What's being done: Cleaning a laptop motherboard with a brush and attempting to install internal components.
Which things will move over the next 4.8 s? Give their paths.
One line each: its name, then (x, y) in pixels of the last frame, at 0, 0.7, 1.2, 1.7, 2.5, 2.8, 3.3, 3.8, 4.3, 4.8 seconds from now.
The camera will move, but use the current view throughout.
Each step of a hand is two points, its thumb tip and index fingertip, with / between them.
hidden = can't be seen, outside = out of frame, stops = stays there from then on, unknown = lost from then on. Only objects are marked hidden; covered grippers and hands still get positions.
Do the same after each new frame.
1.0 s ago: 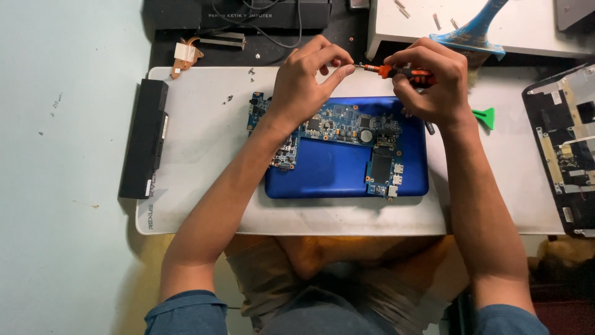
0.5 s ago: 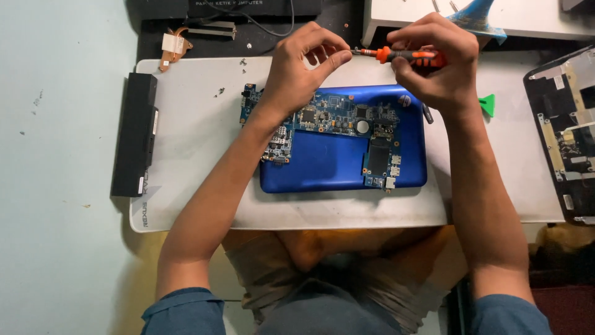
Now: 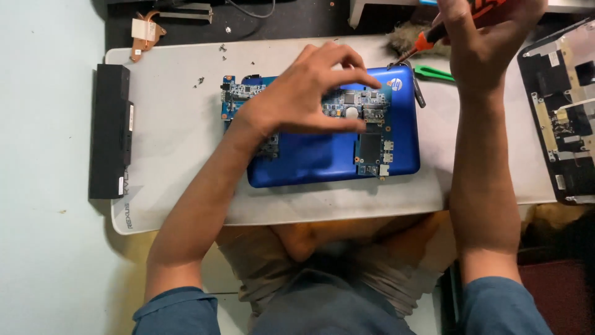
orange and black screwdriver: (443, 30) (412, 48) (401, 49) (398, 53) (386, 48) (384, 48) (389, 46) (377, 40) (374, 43) (385, 47)
blue laptop motherboard: (309, 112) (295, 98) stops
tiny screw: (389, 66) (372, 86) hidden hidden hidden hidden hidden hidden hidden hidden
left hand: (360, 119)/(370, 86) (346, 86)/(356, 71) (347, 82)/(353, 68) (347, 83)/(354, 67) (349, 90)/(356, 67) (368, 87)/(365, 60) (378, 70)/(382, 53) (369, 75)/(370, 58) (369, 76)/(374, 58) (371, 78)/(375, 61)
right hand: outside (387, 28)/(402, 12) (380, 31)/(395, 16) (376, 43)/(389, 26) (384, 53)/(372, 19) (383, 55)/(367, 14) (388, 54)/(367, 10) (381, 51)/(365, 8) (377, 59)/(361, 16) (385, 58)/(368, 10)

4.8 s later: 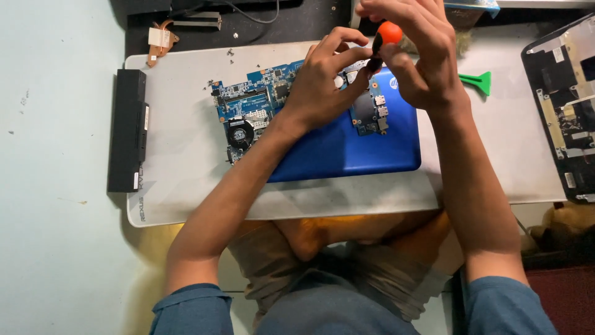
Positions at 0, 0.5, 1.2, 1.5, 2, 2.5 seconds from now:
right hand: (382, 56)/(364, 10) (381, 54)/(359, 18) (353, 44)/(362, 33) (375, 47)/(362, 10) (388, 53)/(369, 17) (365, 49)/(389, 28)

